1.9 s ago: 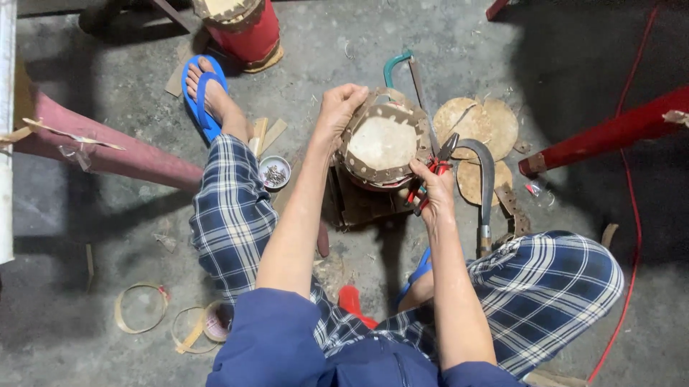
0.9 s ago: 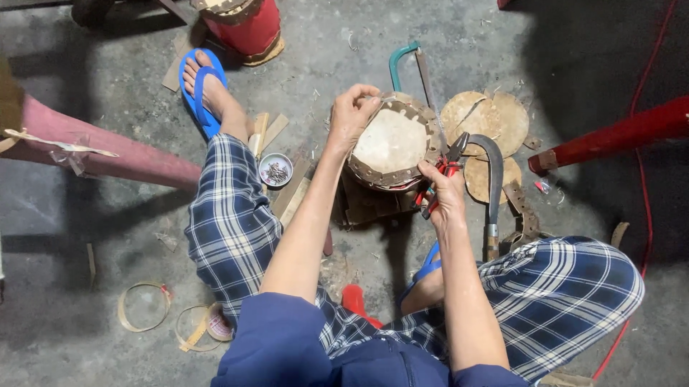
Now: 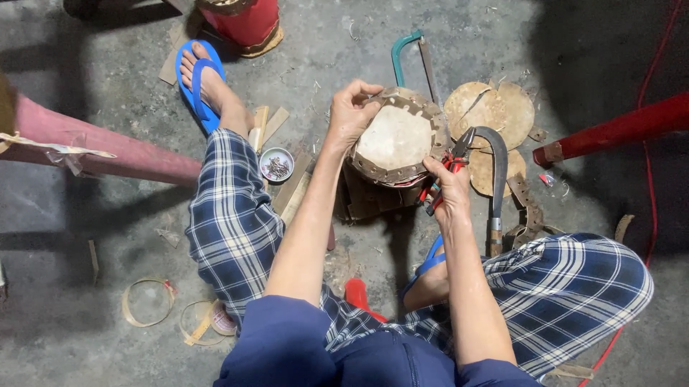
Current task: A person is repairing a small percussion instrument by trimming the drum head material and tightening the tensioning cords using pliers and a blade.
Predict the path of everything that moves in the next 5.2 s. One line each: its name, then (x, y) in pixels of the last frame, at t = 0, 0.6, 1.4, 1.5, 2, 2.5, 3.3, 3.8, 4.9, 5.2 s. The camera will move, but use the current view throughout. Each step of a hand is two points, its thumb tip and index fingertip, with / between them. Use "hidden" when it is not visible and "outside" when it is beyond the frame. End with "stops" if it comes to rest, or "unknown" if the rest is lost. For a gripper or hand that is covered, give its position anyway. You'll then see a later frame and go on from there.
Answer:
small red drum with pale hide head and perforated brown rim: (395, 139) (395, 137) (396, 136) (395, 136) (392, 137) (391, 138) (392, 138) (394, 142) (382, 149) (383, 149)
red-handled pliers: (452, 163) (452, 163) (450, 163) (450, 163) (449, 163) (449, 164) (450, 164) (460, 166) (399, 120) (400, 121)
left hand: (384, 104)/(385, 87) (382, 106)/(382, 92) (378, 90)/(380, 82) (376, 91)/(379, 83) (368, 101)/(368, 91) (367, 98)/(367, 92) (366, 101)/(370, 99) (363, 101)/(367, 104) (360, 105)/(368, 106) (362, 106)/(370, 107)
right hand: (422, 161)/(439, 155) (423, 158)/(438, 155) (427, 161)/(434, 154) (427, 160)/(432, 155) (419, 161)/(433, 156) (420, 162)/(435, 157) (418, 160)/(435, 155) (454, 153)/(452, 158) (406, 126)/(416, 105) (393, 167)/(410, 126)

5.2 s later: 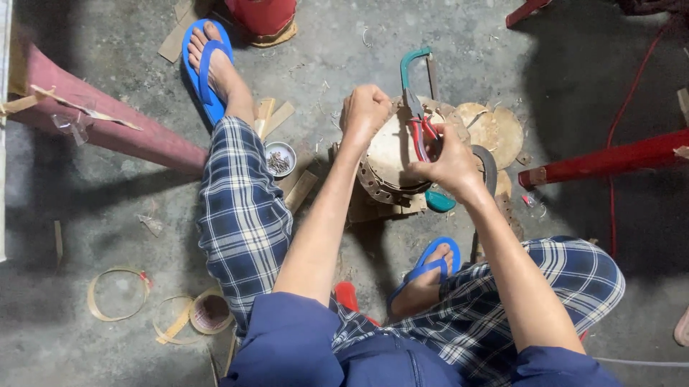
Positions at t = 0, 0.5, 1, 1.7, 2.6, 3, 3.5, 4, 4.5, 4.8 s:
red-handled pliers: (419, 125) (422, 129) (421, 126) (450, 110) (415, 124) (417, 117) (404, 131) (428, 122) (406, 128) (429, 117)
left hand: (383, 107)/(390, 108) (381, 110)/(387, 110) (377, 114)/(382, 111) (374, 98)/(376, 91) (378, 113)/(382, 110) (377, 115)/(383, 108) (381, 117)/(387, 110) (385, 117)/(384, 110) stops
right hand: (409, 168)/(426, 131) (430, 138)/(434, 122) (421, 162)/(435, 120) (443, 152)/(458, 109) (413, 163)/(428, 114) (414, 156)/(433, 104) (404, 164)/(416, 118) (421, 156)/(444, 112) (402, 163)/(414, 119) (418, 149)/(446, 107)

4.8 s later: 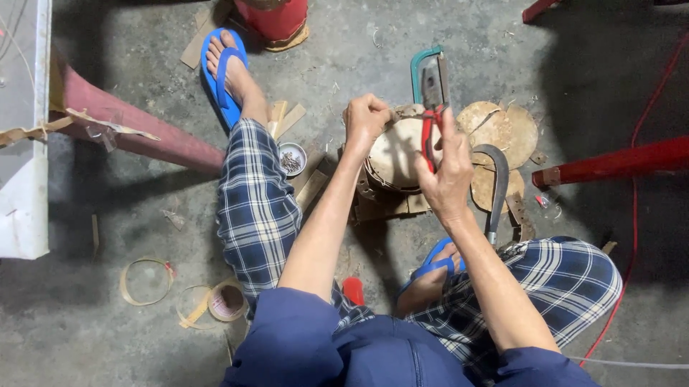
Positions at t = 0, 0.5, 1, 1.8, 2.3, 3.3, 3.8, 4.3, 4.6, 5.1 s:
red-handled pliers: (433, 116) (432, 118) (422, 122) (417, 123) (412, 128) (420, 117) (407, 131) (454, 128) (518, 179) (451, 218)
left hand: (389, 116)/(388, 111) (400, 117)/(402, 106) (406, 114)/(401, 109) (399, 112)/(396, 108) (394, 116)/(392, 111) (393, 119)/(391, 114) (385, 118)/(383, 103) (380, 120)/(379, 105) (374, 126)/(369, 115) (361, 158)/(356, 145)
right hand: (422, 149)/(449, 106) (420, 150)/(443, 114) (412, 154)/(431, 116) (412, 157)/(430, 119) (409, 161)/(424, 120) (411, 163)/(415, 123) (406, 162)/(412, 125) (429, 144)/(449, 114) (498, 169)/(513, 168) (434, 219)/(454, 223)

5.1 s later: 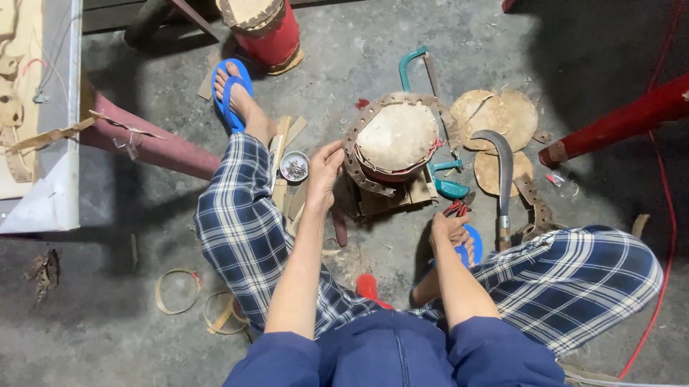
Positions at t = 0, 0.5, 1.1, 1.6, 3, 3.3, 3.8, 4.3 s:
small red drum with pale hide head and perforated brown rim: (396, 138) (396, 138) (393, 128) (393, 127) (387, 122) stops
red-handled pliers: (458, 209) (435, 204) stops
left hand: (343, 152)/(339, 142) (341, 157)/(340, 152) (351, 157)/(350, 157) (357, 150)/(348, 150) (364, 149)/(354, 153) stops
right hand: (442, 213)/(464, 215) (486, 115)/(488, 107) (444, 133)/(445, 129) (436, 134)/(441, 133) (424, 133)/(430, 133) (422, 136)/(428, 135) (420, 139)/(425, 140) (419, 138)/(425, 140)

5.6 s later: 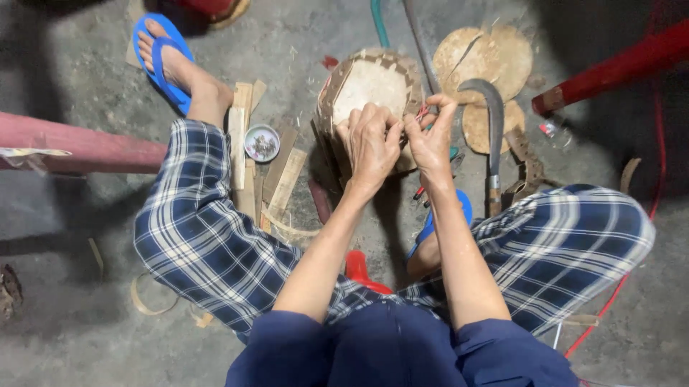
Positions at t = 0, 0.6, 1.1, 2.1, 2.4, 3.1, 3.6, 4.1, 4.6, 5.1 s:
left hand: (403, 126)/(393, 128) (403, 125)/(397, 123) (401, 145)/(399, 123) (407, 137)/(407, 123) (411, 137)/(412, 118) (412, 138)/(413, 112) (408, 139)/(408, 115) (409, 141)/(405, 132) (406, 143)/(402, 131) (404, 149)/(399, 133)
right hand: (409, 114)/(430, 97) (408, 110)/(422, 99) (423, 110)/(430, 108) (426, 117)/(432, 111) (422, 119)/(431, 113) (417, 128)/(425, 123) (410, 131)/(420, 135) (403, 137)/(416, 142) stops

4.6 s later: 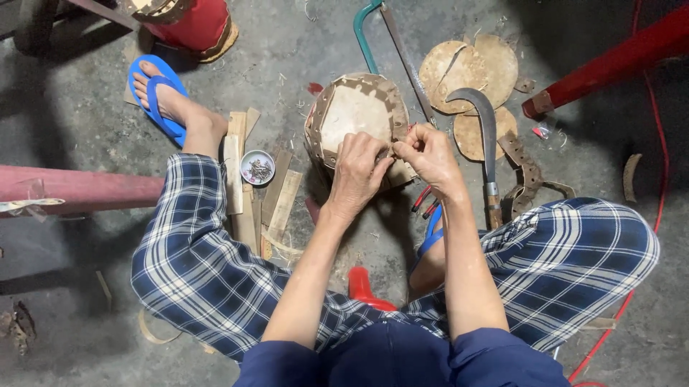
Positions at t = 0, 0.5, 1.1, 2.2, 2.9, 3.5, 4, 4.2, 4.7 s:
small red drum with pale hide head and perforated brown rim: (356, 119) (354, 119) (358, 118) (356, 126) (364, 127) (381, 124) (359, 67) (336, 31) (298, 10)
left hand: (392, 159)/(387, 147) (391, 164)/(384, 150) (391, 162)/(393, 132) (316, 131)/(305, 107) (332, 128)/(318, 112) (328, 147)/(339, 146) (312, 102)/(315, 100) (292, 69)/(298, 68) (258, 60)/(261, 55)
right hand: (394, 149)/(406, 153) (391, 151)/(403, 155) (396, 148)/(411, 149) (428, 111)/(439, 88) (407, 113)/(409, 86) (424, 116)/(429, 99) (396, 42)/(398, 23) (368, 3)/outside outside

